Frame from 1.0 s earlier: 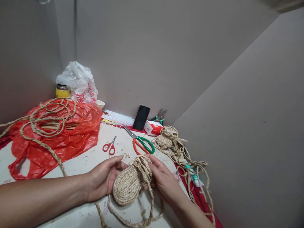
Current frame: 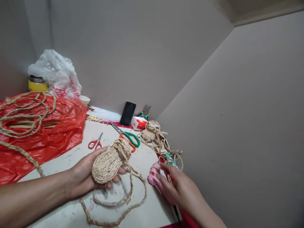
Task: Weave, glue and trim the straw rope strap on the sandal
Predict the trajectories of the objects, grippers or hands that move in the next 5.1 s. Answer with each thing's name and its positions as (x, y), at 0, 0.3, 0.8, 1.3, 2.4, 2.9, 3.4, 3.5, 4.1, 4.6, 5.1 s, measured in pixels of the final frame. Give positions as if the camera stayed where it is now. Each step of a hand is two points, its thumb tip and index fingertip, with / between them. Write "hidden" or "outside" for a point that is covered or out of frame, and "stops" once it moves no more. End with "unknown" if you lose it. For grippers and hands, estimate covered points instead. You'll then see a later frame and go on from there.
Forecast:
woven straw sandal: (111, 162) (111, 160) (112, 162) (111, 166) (111, 168) (111, 168) (113, 164) (113, 164) (116, 177) (125, 179) (123, 183)
pink hot glue gun: (158, 179) (158, 179) hidden hidden (138, 179) (140, 179) (172, 177) (160, 173) (161, 185) stops
short braided straw rope: (142, 198) (143, 193) (144, 191) (116, 200) (113, 204) (114, 204) (127, 188) (127, 188) (130, 199) (136, 197) (133, 201)
left hand: (110, 149)/(123, 159) (107, 145)/(123, 158) (108, 147)/(122, 162) (109, 151)/(119, 167) (110, 151)/(118, 173) (110, 151)/(117, 171) (113, 151)/(120, 162) (113, 152)/(120, 162) (116, 161)/(125, 174) (114, 158)/(109, 162) (117, 170)/(115, 174)
right hand: (157, 175)/(156, 168) (160, 185)/(160, 175) unknown

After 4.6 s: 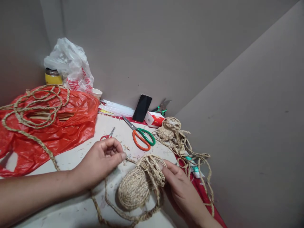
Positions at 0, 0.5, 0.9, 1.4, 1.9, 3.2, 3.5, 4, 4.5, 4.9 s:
woven straw sandal: (141, 182) (139, 188) (139, 190) (137, 190) (138, 184) (139, 182) (135, 177) (121, 173) (137, 177) (122, 175)
short braided straw rope: (155, 208) (152, 213) (148, 215) (142, 217) (136, 220) (138, 220) (141, 219) (136, 222) (141, 222) (136, 220)
left hand: (128, 156)/(122, 160) (131, 170)/(129, 174) (130, 175)/(130, 180) (128, 174)/(130, 179) (131, 171)/(133, 175) (128, 167)/(125, 163) (127, 162)/(125, 157) (127, 164)/(122, 152) (125, 150)/(126, 151) (124, 149)/(142, 158)
right hand: (154, 166)/(147, 165) (162, 165)/(147, 165) (140, 187)/(142, 168) (135, 179)/(142, 166) (137, 175)/(142, 162) (141, 174)/(143, 154) (136, 172)/(140, 152) (129, 177)/(130, 155) (143, 175)/(143, 154) (126, 172)/(132, 151)

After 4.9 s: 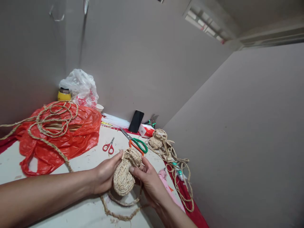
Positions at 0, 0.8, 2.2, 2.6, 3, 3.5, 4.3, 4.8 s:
woven straw sandal: (126, 172) (123, 168) (114, 167) (113, 171) (115, 171) (115, 173) stops
short braided straw rope: (137, 201) (145, 211) (124, 206) (140, 168) (143, 171) (143, 172) (140, 169) (140, 169)
left hand: (127, 152)/(140, 159) (124, 150)/(131, 165) (114, 162)/(116, 157) (114, 158)/(115, 162) (115, 157)/(116, 162) (115, 159)/(115, 160) (118, 160)/(120, 155) (118, 162)/(123, 157)
right hand: (130, 168)/(132, 155) (139, 181)/(136, 180) (127, 172)/(122, 168) (123, 174)/(118, 168) (128, 178)/(126, 181) (130, 180)/(127, 185) (130, 176)/(127, 180) (130, 176)/(127, 180)

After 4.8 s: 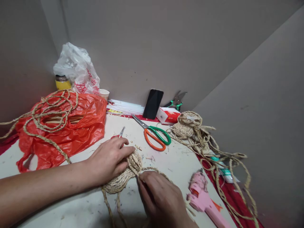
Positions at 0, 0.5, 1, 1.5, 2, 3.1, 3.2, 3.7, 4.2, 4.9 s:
woven straw sandal: (124, 175) (125, 178) (125, 179) (126, 179) (126, 186) (119, 185) (118, 185) (115, 184) (113, 187) (111, 188)
large green and orange scissors: (151, 131) (151, 131) (151, 131) (151, 131) (151, 131) (147, 130) (148, 132) (182, 170) (174, 183) (161, 176)
short braided straw rope: (157, 171) (159, 172) (160, 172) (162, 174) (155, 171) (157, 186) (156, 186) (149, 173) (141, 169) (139, 174)
left hand: (126, 160)/(133, 153) (128, 159)/(134, 157) (127, 160)/(133, 158) (123, 162)/(135, 154) (134, 176)/(141, 177) (129, 171)/(133, 175) (130, 169)/(134, 173) (127, 160)/(130, 162) (127, 155)/(128, 156) (128, 163)/(131, 160)
right hand: (143, 180)/(139, 184) (145, 180)/(140, 181) (146, 180)/(139, 180) (146, 179)/(139, 180) (147, 186)/(138, 184) (157, 141)/(157, 136) (157, 141)/(158, 136) (187, 182)/(185, 170) (179, 199)/(181, 189) (160, 188)/(165, 183)

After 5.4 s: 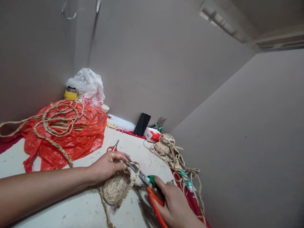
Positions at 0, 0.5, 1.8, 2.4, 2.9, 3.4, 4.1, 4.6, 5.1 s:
woven straw sandal: (117, 186) (116, 185) (116, 185) (114, 190) (114, 185) (117, 186) (125, 177) (123, 180) (118, 177)
large green and orange scissors: (149, 184) (149, 186) (153, 165) stops
short braided straw rope: (134, 180) (134, 181) (136, 186) (112, 201) (73, 226) (105, 206) stops
left hand: (131, 168)/(131, 167) (131, 169)/(131, 169) (126, 168)/(129, 171) (127, 176)/(129, 175) (125, 166)/(126, 166) (128, 175)/(132, 176) (125, 176)/(130, 175) (126, 176)/(131, 176) (121, 149)/(125, 145)
right hand: (149, 192)/(153, 193) (147, 194)/(152, 195) (133, 227)/(132, 208) unknown

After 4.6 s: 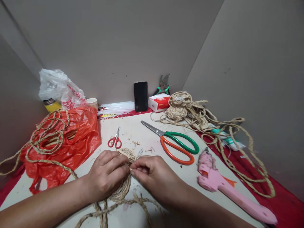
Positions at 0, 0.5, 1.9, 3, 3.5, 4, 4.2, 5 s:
woven straw sandal: (123, 179) (119, 175) (116, 167) (125, 177) (123, 178) (120, 189) (123, 190) (118, 193)
left hand: (124, 173)/(130, 170) (107, 146)/(111, 139) (119, 161)/(117, 152) (127, 146)/(128, 148) (134, 154)/(131, 156) (123, 161)/(121, 161) (120, 162)/(120, 163) (120, 182)/(122, 177)
right hand: (133, 171)/(131, 178) (137, 171)/(137, 178) (134, 165)/(136, 172) (138, 163)/(134, 168) (138, 164)/(134, 170) (135, 174)/(127, 180) (136, 176)/(129, 183) (130, 185)/(122, 188)

